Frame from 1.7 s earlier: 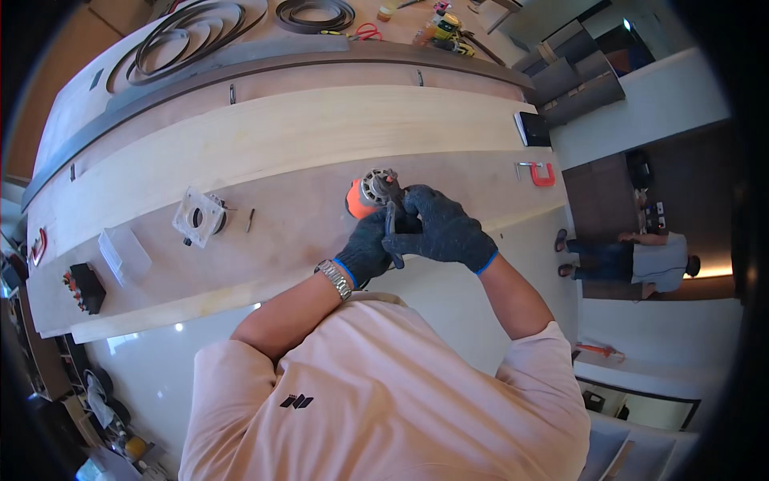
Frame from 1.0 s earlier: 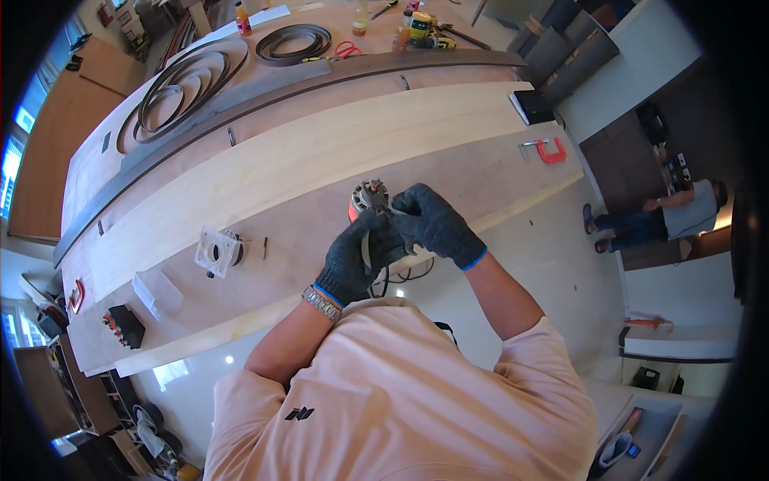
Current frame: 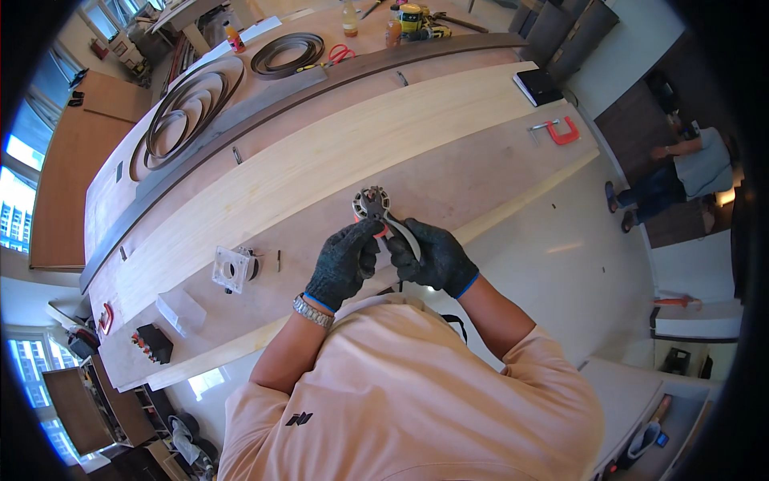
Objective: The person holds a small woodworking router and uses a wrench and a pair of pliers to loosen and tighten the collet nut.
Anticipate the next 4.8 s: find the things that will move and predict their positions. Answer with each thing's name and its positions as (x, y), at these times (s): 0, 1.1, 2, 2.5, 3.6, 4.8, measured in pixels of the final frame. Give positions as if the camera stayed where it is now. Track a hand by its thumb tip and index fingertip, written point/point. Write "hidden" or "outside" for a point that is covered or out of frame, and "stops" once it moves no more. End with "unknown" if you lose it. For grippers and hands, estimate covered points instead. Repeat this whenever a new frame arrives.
metal pliers: (386, 222) (377, 224) (370, 229) (370, 224) (362, 222) (358, 222)
flat open-end wrench: (390, 234) (391, 220) (395, 218) (392, 218) (382, 217) (390, 210)
left hand: (371, 239)/(380, 228) (357, 217)/(361, 227) (345, 226)/(353, 216) (349, 217)/(355, 222) (366, 261)/(340, 199) (345, 255)/(348, 196)
right hand: (411, 218)/(393, 227) (391, 219)/(392, 236) (381, 235)/(402, 228) (387, 232)/(407, 229) (384, 237)/(394, 230) (405, 222)/(398, 213)

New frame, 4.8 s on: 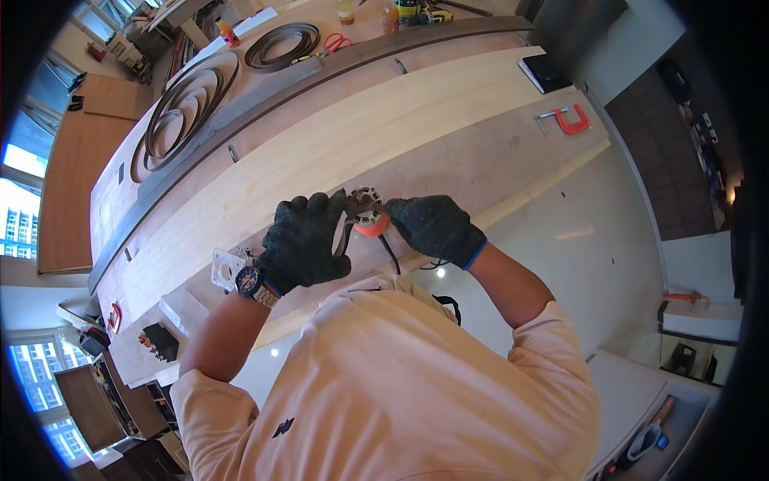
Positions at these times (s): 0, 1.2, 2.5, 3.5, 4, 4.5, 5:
flat open-end wrench: (384, 208) (378, 206) (373, 200) (391, 201) (399, 207) (400, 208) (396, 193)
left hand: (337, 257)/(339, 196) (357, 258)/(345, 207) (330, 244)/(344, 200) (343, 242)/(348, 201) (339, 242)/(348, 203) (336, 244)/(348, 202) (344, 242)/(350, 204)
right hand: (401, 220)/(394, 211) (391, 214)/(396, 210) (393, 200)/(394, 197) (408, 191)/(411, 173) (438, 197)/(425, 183) (428, 219)/(419, 203) (438, 157)/(416, 162)

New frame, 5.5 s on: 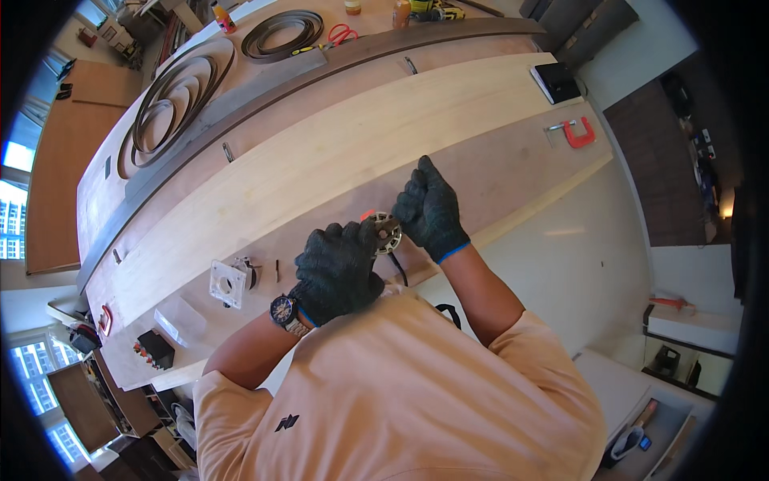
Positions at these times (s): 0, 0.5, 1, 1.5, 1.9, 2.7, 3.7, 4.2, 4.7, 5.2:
orange trim router: (382, 232) (382, 230) (382, 228) (385, 230) (387, 230) (383, 229) (383, 230) (382, 231) (384, 229) (393, 217)
metal pliers: (376, 240) (379, 238) (380, 238) (378, 239) (376, 250) (386, 246) (395, 238) (400, 239) (401, 240) (396, 246)
flat open-end wrench: (394, 220) (392, 222) (392, 222) (395, 216) (401, 209) (434, 260) (431, 291) (426, 296) (422, 303) (424, 287)
left hand: (368, 275)/(372, 224) (372, 277)/(372, 223) (371, 278)/(374, 223) (373, 272)/(372, 221) (374, 253)/(373, 223) (368, 245)/(371, 235) (381, 252)/(380, 235) (379, 254)/(377, 241) (376, 253)/(380, 237) (370, 250)/(374, 236)
right hand: (426, 157)/(424, 181) (411, 154)/(418, 179) (399, 152)/(406, 174) (410, 148)/(404, 169) (439, 153)/(423, 166) (413, 213)/(409, 201) (407, 250)/(405, 246) (413, 246)/(411, 240) (417, 251)/(413, 245) (418, 237)/(418, 220)

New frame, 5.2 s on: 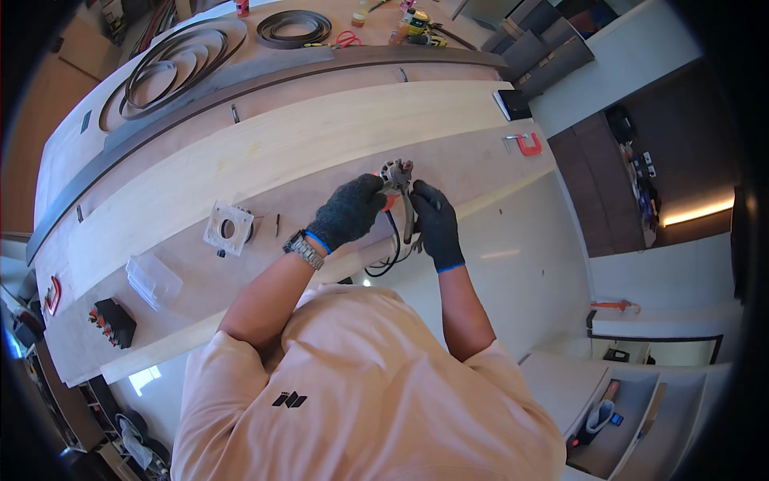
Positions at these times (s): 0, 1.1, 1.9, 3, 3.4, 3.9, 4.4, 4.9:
metal pliers: (405, 196) (405, 196) (405, 191) (381, 209) (342, 224) (333, 231) (333, 245) (333, 245)
left hand: (384, 197)/(383, 189) (378, 205)/(384, 190) (380, 192)/(380, 186) (348, 232)/(353, 207) (327, 237)/(329, 220) (323, 243)/(324, 224) (372, 202)/(369, 179) (377, 180)/(374, 166)
right hand: (417, 196)/(413, 186) (388, 185)/(402, 162) (385, 189)/(400, 162) (383, 194)/(402, 161) (387, 190)/(404, 161) (391, 189)/(408, 162) (383, 196)/(408, 160) (437, 222)/(438, 205)

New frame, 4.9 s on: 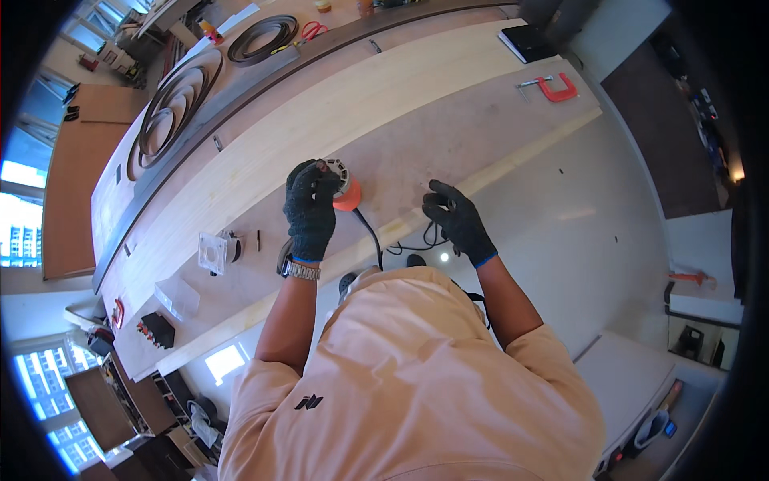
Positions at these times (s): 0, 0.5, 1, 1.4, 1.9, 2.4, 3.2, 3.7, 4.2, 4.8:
orange trim router: (339, 185) (337, 181) (322, 167) (319, 165) (317, 166) (319, 166) (336, 183) (340, 185) stops
flat open-end wrench: hidden (436, 239) (437, 223) stops
left hand: (330, 181)/(322, 167) (353, 180)/(308, 160) (325, 149)/(304, 143) (320, 142)/(303, 143) (311, 142)/(299, 144) (315, 143)/(302, 143) (360, 186)/(318, 168) (334, 177)/(308, 161) (323, 171)/(322, 160) (328, 172)/(320, 159)
right hand: (425, 210)/(431, 188) (409, 196)/(405, 182) (418, 176)/(413, 170) stops

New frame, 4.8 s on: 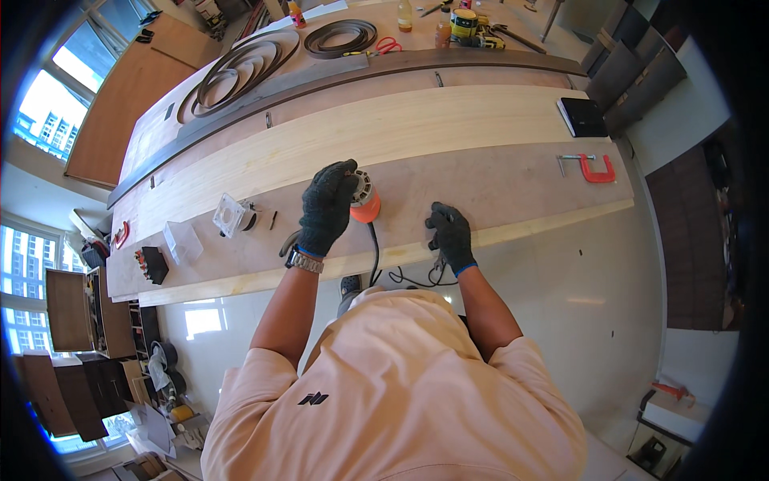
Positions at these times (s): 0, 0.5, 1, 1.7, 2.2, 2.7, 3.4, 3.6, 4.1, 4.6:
metal pliers: (290, 243) (290, 243) (290, 243) (313, 226) (311, 228) (314, 234) (323, 226) (334, 223) (339, 218) (326, 220)
flat open-end wrench: (439, 263) (439, 263) (440, 262) (437, 249) (432, 227) (446, 230) (397, 195) (398, 190) (401, 200) (390, 207)
left hand: (353, 181)/(350, 167) (356, 180)/(350, 169) (356, 176)/(350, 169) (316, 247)/(304, 233) (317, 251)/(302, 241) (325, 257)/(306, 251) (322, 244)/(342, 233) (325, 240)/(344, 238) (326, 234)/(345, 238) (315, 245)/(331, 250)
right hand: (435, 214)/(433, 206) (435, 214)/(433, 206) (435, 214)/(432, 207) (443, 200)/(431, 210) (437, 187)/(428, 189) (471, 220)/(466, 219) (431, 207)/(422, 198) (431, 199)/(424, 190) (429, 211)/(424, 201) (401, 230)/(404, 221)

